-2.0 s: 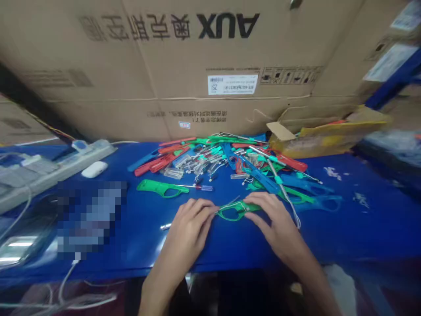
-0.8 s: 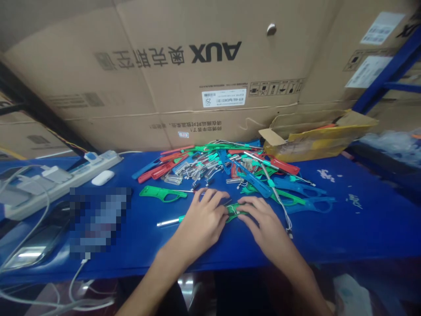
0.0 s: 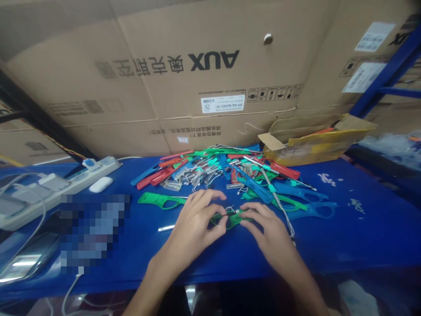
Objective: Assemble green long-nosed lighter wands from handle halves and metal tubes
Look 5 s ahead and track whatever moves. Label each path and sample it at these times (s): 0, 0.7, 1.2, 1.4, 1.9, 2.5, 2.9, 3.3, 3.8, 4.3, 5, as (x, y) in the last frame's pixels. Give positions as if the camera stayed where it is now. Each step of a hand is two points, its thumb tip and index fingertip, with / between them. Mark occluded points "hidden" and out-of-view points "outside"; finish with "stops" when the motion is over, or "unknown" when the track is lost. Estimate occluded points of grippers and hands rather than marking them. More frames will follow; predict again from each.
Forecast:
metal tube with teal collar and white wires: (187, 224) (189, 227) (186, 228) (185, 232) (183, 235) stops
left hand: (225, 218)/(227, 220) (231, 228)/(240, 211) (228, 229)/(238, 218) (229, 230)/(237, 220) (228, 228)/(232, 230) (225, 229)/(231, 234) (224, 229)/(231, 234) (223, 230)/(231, 236) (218, 237)/(231, 239) stops
right hand: (243, 219)/(238, 218) (243, 221)/(238, 223) (242, 226)/(236, 227) (242, 227)/(236, 228) (241, 230)/(236, 231) (238, 233)/(235, 236) stops

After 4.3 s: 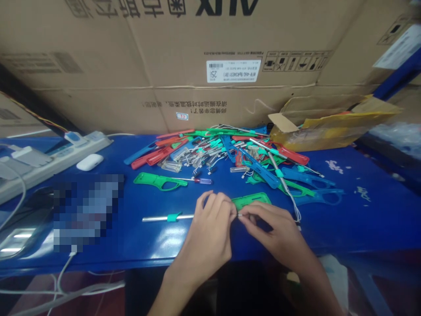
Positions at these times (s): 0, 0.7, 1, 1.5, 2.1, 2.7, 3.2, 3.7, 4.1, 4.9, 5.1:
metal tube with teal collar and white wires: (181, 217) (181, 217) (180, 217) (180, 217) (182, 214) (178, 220) (181, 216) (184, 214) (185, 214) (186, 209) (187, 211)
left hand: (222, 220)/(235, 224) (222, 220)/(236, 224) (222, 221)/(236, 223) (222, 221)/(236, 224) (233, 216)/(243, 205) (234, 216)/(239, 210) (235, 212)/(235, 209) (232, 214)/(247, 204) (216, 212)/(217, 200) (204, 209)/(213, 202) (208, 209)/(213, 204)
right hand: (243, 218)/(240, 220) (242, 217)/(238, 220) (241, 217)/(238, 220) (241, 219)/(237, 221) (244, 215)/(239, 213) (244, 215)/(238, 215) (245, 218)/(239, 219) (244, 216)/(237, 217) (244, 215)/(238, 215) (246, 212)/(237, 207) (247, 212)/(240, 212)

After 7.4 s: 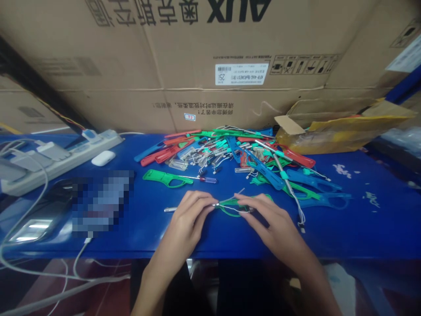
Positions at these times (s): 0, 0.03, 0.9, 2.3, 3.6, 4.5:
metal tube with teal collar and white wires: (194, 207) (194, 207) (194, 209) (197, 212) (188, 213) (188, 214)
right hand: (244, 213)/(234, 203) (244, 213)/(234, 203) (243, 210)/(232, 202) (243, 211)/(235, 204) (240, 214)/(234, 203) (237, 218)/(235, 212)

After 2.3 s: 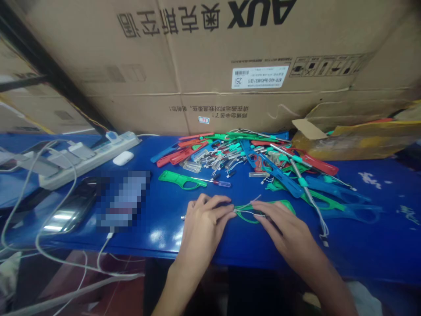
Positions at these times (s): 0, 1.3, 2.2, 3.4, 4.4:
green lighter handle half: (262, 210) (253, 206) stops
metal tube with teal collar and white wires: (211, 214) (203, 215) stops
left hand: (234, 212)/(238, 209) (223, 210)/(229, 208) (225, 211)/(229, 211) (226, 210)/(229, 211) (243, 199)/(239, 204)
right hand: (259, 217)/(250, 209) (255, 220)/(248, 208) (252, 223)/(250, 217) stops

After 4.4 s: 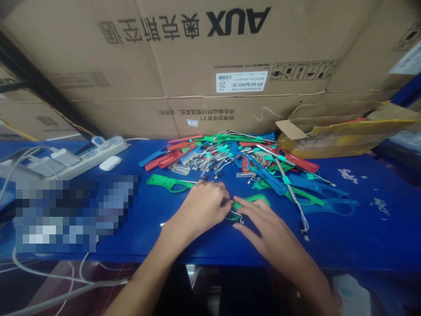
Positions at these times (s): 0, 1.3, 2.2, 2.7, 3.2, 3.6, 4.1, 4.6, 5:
left hand: (229, 200)/(227, 205) (216, 209)/(217, 209) (210, 216)/(215, 215) (211, 216)/(215, 215) (211, 218)/(214, 217) (211, 217)/(214, 215) (211, 217)/(217, 214) (218, 226)/(227, 212) (217, 225)/(227, 212)
right hand: (237, 223)/(233, 213) (240, 222)/(242, 224) (245, 215)/(243, 217) (245, 214)/(246, 215) (245, 228)/(245, 217) (240, 235)/(239, 210) (242, 232)/(241, 209) (245, 228)/(239, 214) (244, 228)/(238, 212)

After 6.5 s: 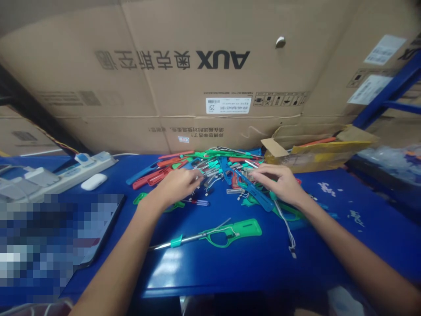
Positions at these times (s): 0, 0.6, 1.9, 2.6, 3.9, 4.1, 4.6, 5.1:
green lighter handle half: (236, 231) (236, 231) (236, 231) (236, 231) (234, 211) stops
metal tube with teal collar and white wires: (183, 240) (183, 240) (183, 240) (183, 240) hidden hidden (189, 217) hidden
small teal plastic trigger: hidden hidden hidden hidden (229, 192) (222, 206) (222, 211) (224, 211)
left hand: (202, 178)/(200, 184) (200, 178)/(200, 175) (191, 168)/(192, 163) (245, 209)/(242, 204) (222, 192)/(224, 192) (219, 200)/(220, 204) (213, 206)/(211, 211) (221, 210)/(216, 211)
right hand: (252, 175)/(250, 178) (274, 173)/(279, 179) unknown

